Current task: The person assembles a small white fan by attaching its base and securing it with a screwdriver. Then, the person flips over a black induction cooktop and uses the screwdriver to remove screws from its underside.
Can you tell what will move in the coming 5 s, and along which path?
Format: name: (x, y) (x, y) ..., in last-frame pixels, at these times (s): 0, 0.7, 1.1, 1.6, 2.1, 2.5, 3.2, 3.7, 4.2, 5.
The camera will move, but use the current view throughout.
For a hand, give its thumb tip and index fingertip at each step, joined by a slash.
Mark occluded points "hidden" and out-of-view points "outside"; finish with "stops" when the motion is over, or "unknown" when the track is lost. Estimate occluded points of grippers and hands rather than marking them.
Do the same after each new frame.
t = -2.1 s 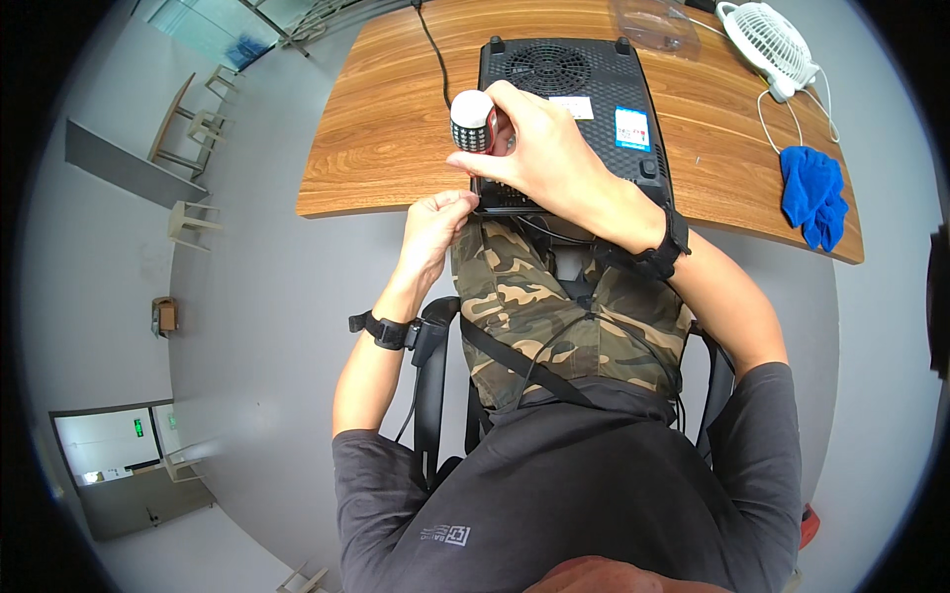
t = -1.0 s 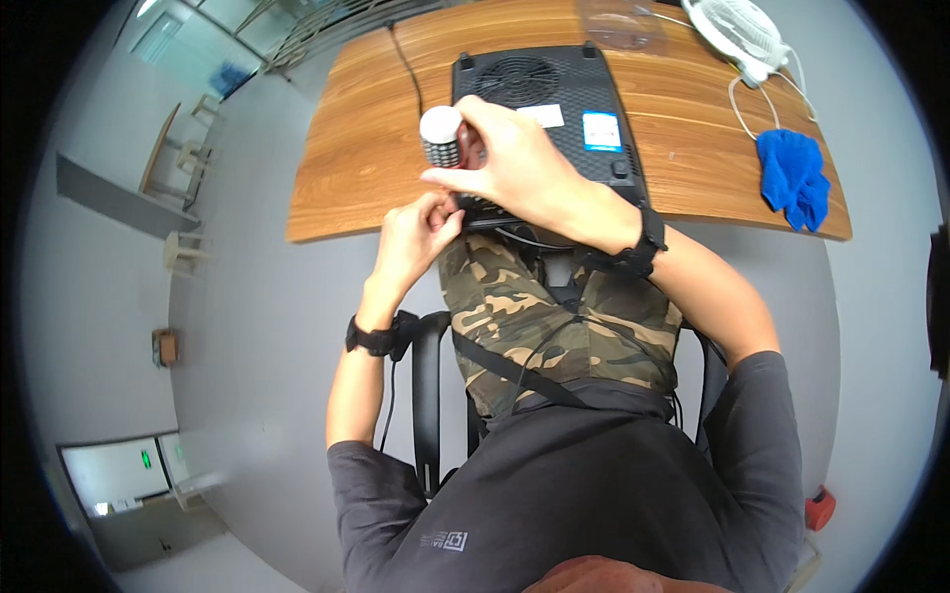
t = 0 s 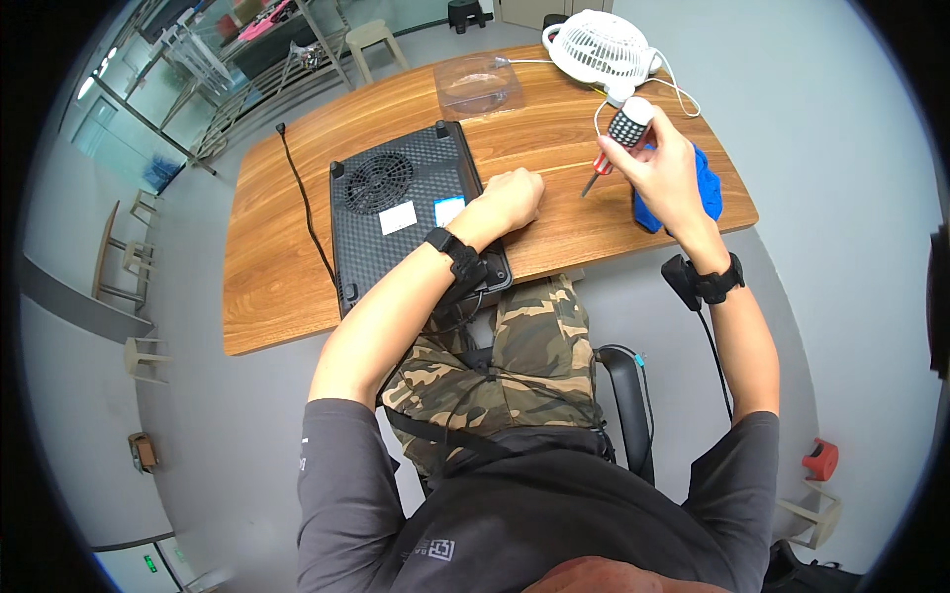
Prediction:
screwdriver with red, black and white handle: (617, 139) (493, 80) (446, 59) (451, 62) (444, 62) (443, 63) (439, 64) (446, 65) (445, 68) (438, 68)
left hand: (531, 212)/(527, 207) (445, 155)/(444, 144) (434, 58)/(437, 28) (448, 56)/(450, 37) (443, 61)/(442, 42) (442, 61)/(441, 43) (439, 64)/(435, 45) (438, 64)/(440, 44) (434, 66)/(441, 44) (439, 68)/(434, 50)
right hand: (601, 139)/(622, 127) (471, 91)/(498, 74) (437, 75)/(454, 57) (441, 81)/(457, 65) (437, 84)/(455, 65) (436, 84)/(455, 66) (434, 84)/(448, 68) stops

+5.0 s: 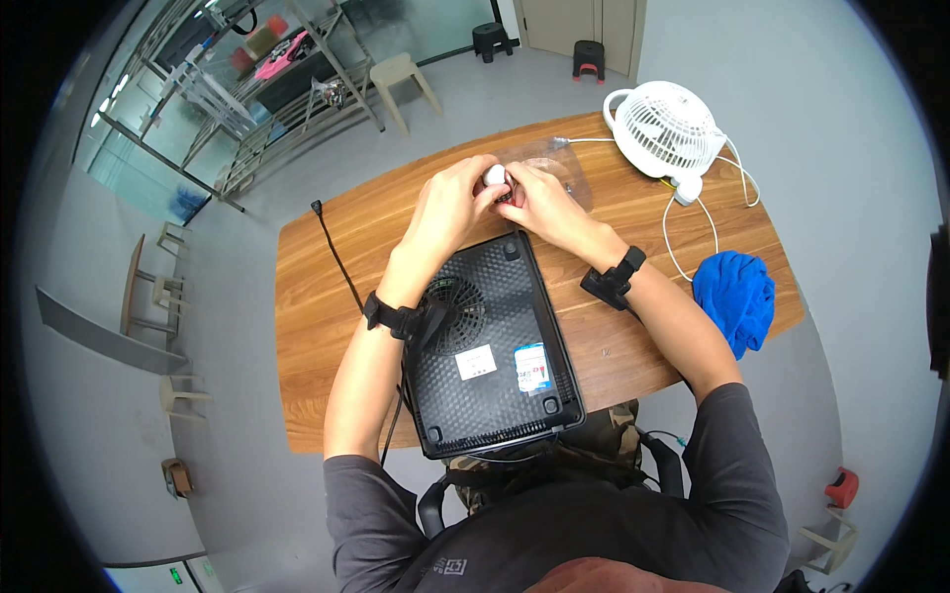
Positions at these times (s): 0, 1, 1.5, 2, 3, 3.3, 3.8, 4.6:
left hand: (501, 190)/(493, 164) (515, 178)/(492, 169) (511, 176)/(482, 175) (505, 173)/(489, 166) (521, 179)/(500, 172) stops
right hand: (496, 207)/(505, 184) (505, 198)/(505, 177) (500, 195)/(505, 178) (497, 197)/(504, 178) (510, 190)/(510, 172) (503, 193)/(510, 174) (495, 199)/(499, 175) (498, 198)/(509, 162)

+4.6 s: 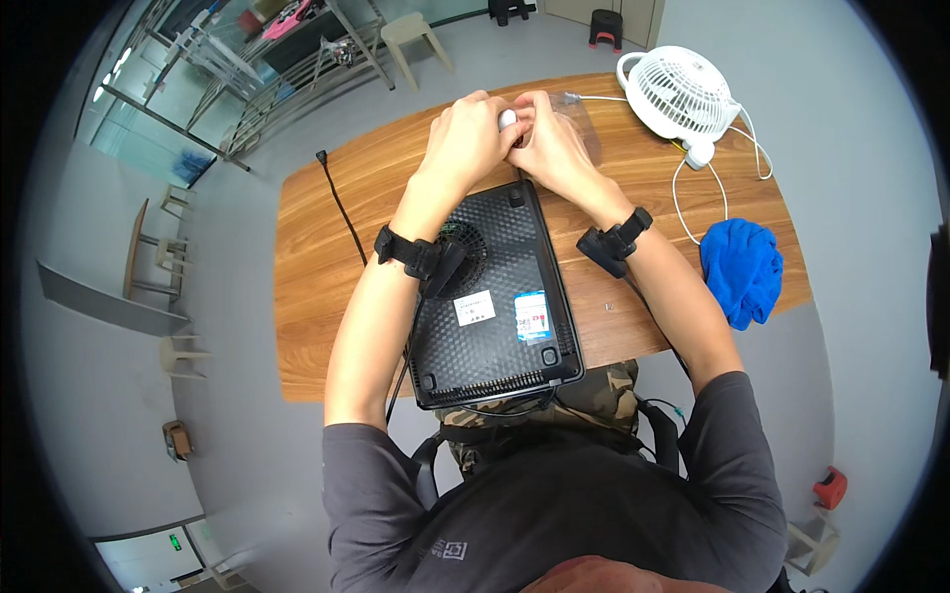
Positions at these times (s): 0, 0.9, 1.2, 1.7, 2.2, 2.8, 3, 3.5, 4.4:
left hand: (526, 125)/(507, 109) (524, 121)/(499, 111) (521, 125)/(507, 102) (523, 119)/(494, 110) (519, 123)/(495, 113) (523, 116)/(485, 114) (529, 118)/(492, 111) (517, 127)/(483, 115) (518, 125)/(486, 118)

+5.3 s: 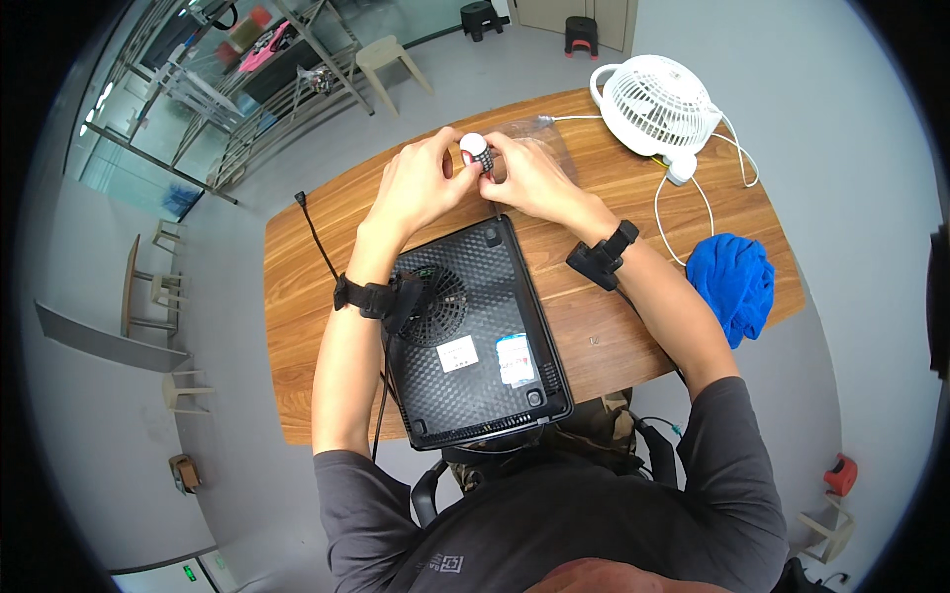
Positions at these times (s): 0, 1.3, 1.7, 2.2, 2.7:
screwdriver with red, black and white handle: (479, 160) (480, 158) (492, 153) (568, 214) (608, 249)
left hand: (483, 165)/(457, 156) (490, 158)/(452, 153) (488, 162)/(467, 146) (556, 284)/(552, 267) (583, 299)/(579, 292)
right hand: (481, 182)/(482, 152) (476, 180)/(494, 164) (484, 174)/(503, 154) (554, 233)/(571, 205) (595, 268)/(613, 240)

